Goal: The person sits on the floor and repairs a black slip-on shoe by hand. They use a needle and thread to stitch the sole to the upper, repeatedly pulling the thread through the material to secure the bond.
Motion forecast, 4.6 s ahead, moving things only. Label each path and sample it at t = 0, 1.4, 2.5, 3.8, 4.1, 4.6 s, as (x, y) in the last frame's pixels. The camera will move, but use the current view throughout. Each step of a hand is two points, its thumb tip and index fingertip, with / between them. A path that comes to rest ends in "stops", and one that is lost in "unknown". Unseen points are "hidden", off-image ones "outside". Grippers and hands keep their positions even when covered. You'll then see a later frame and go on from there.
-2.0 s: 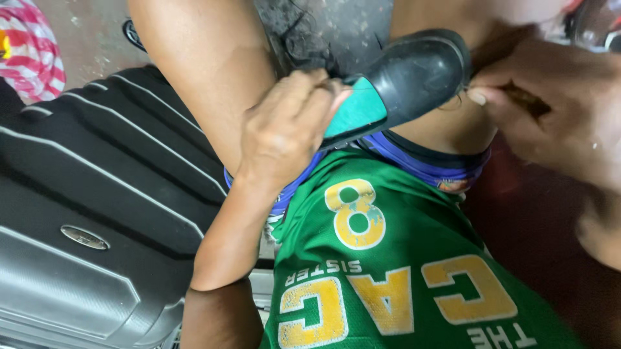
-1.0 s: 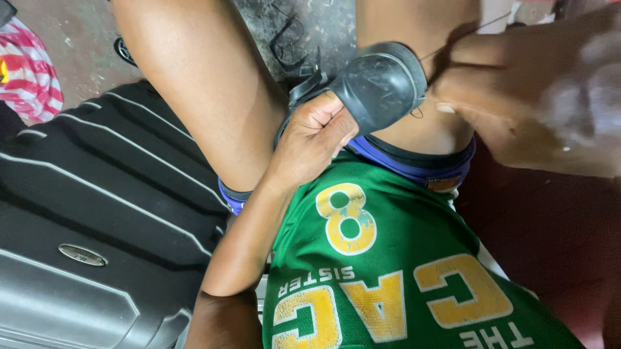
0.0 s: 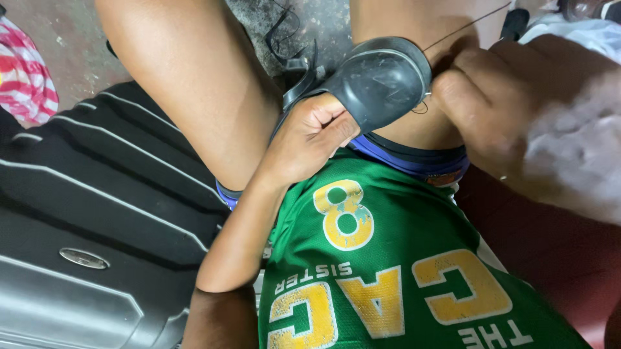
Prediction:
black slip-on shoe with teal insole: (357, 97) (336, 91) (336, 91) (352, 102) (353, 103) (346, 110)
wooden-handled stitching awl: (431, 94) (466, 123) (512, 87) (454, 90) (457, 88) (447, 103)
black thread: (461, 29) (432, 128) (432, 129) (435, 105) (295, 114) (217, 106)
left hand: (359, 118)/(357, 130) (427, 110)/(424, 102) (437, 149)/(438, 58) (311, 106)/(298, 97) (268, 131)/(279, 128) (153, 137)/(146, 166)
right hand: (460, 104)/(450, 89) (447, 167)/(454, 113) (463, 80)/(469, 73) (392, 117)/(413, 50) (396, 115)/(422, 46) (385, 113)/(411, 58)

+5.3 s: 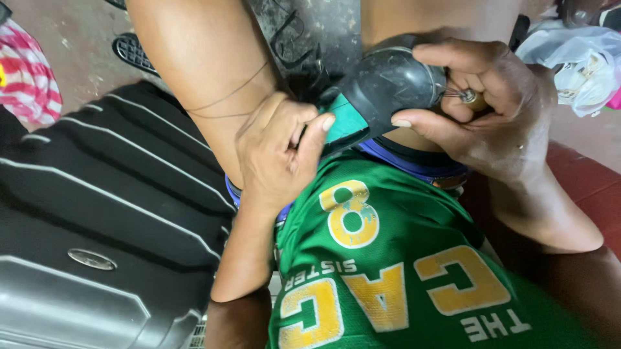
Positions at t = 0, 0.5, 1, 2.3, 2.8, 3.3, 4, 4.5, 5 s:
black slip-on shoe with teal insole: (369, 101) (363, 106) (358, 104) (361, 103) (359, 102) (352, 108) (356, 103) (364, 109) (364, 102)
wooden-handled stitching awl: (469, 97) (512, 129) (547, 98) (491, 128) (492, 127) (423, 104) (462, 112) (492, 118) (493, 95)
black thread: (228, 102) (454, 94) (461, 109) (351, 68) (346, 67) (342, 74) (351, 68) (236, 120) (306, 118)
left hand: (333, 116)/(316, 122) (336, 117)/(308, 148) (336, 128)/(336, 122) (395, 123)/(373, 65) (395, 121)/(369, 67) (404, 127)/(363, 71) (411, 121)/(374, 65) (164, 121)/(174, 123) (333, 95)/(320, 83)
right hand: (401, 116)/(435, 55) (447, 167)/(474, 51) (474, 116)/(481, 108) (461, 118)/(452, 101) (461, 115)/(437, 92) (466, 116)/(440, 100) (442, 105)/(445, 98) (453, 103)/(454, 100) (453, 106)/(458, 98)

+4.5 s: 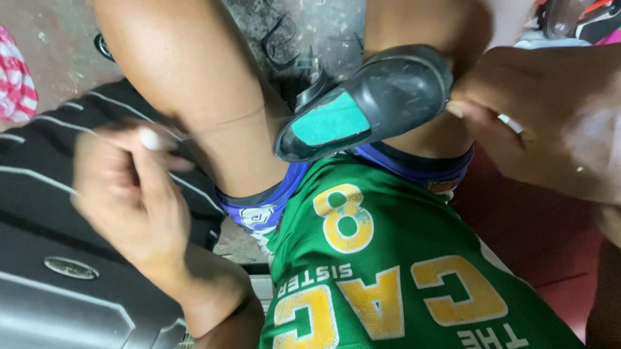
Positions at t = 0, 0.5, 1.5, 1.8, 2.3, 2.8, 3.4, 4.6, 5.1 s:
wooden-handled stitching awl: (500, 118) (500, 93) (448, 108) (429, 113) (432, 111) (436, 108) (539, 68) (596, 131) (512, 133)
black thread: (228, 121) (303, 117) (437, 110) hidden hidden hidden (451, 89) (460, 149) (448, 116)
left hand: (149, 124)/(160, 126) (331, 93)/(317, 81) (359, 118)/(371, 123) (357, 121)/(373, 121) (361, 128)/(370, 140) (361, 127)/(369, 129) (328, 146)/(331, 115) (457, 151)/(482, 84) (460, 167)/(458, 81)
right hand: (458, 101)/(460, 99) (457, 104)/(463, 95) (454, 106)/(438, 96) (476, 114)/(463, 112) (469, 127)/(471, 122) (470, 119)/(471, 97) (494, 91)/(532, 78) (521, 153)/(525, 138) (519, 86)/(519, 76)

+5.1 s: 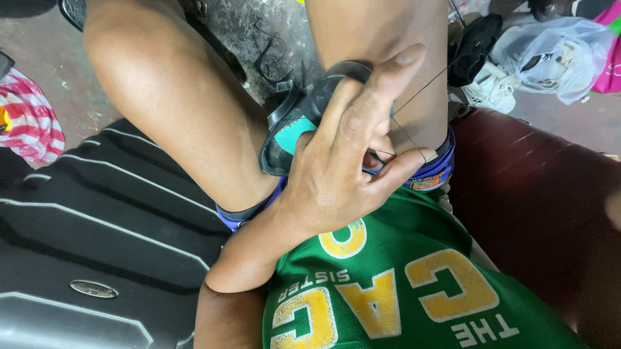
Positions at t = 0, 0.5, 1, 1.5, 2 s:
black slip-on shoe with teal insole: (310, 118) (310, 118) (323, 118) (323, 122) (320, 127)
wooden-handled stitching awl: (467, 123) (414, 131) (426, 87) (429, 97) (419, 100)
black thread: (408, 114) (436, 55) (328, 108) (260, 142) hidden
left hand: (421, 160)/(389, 82) (388, 149)/(390, 89) (295, 116)/(281, 102) (194, 164)/(201, 168) (237, 162)/(193, 140)
right hand: (478, 77)/(476, 69) (454, 138)/(434, 97) (373, 121)/(379, 61) (370, 117)/(381, 66) (365, 119)/(372, 64)

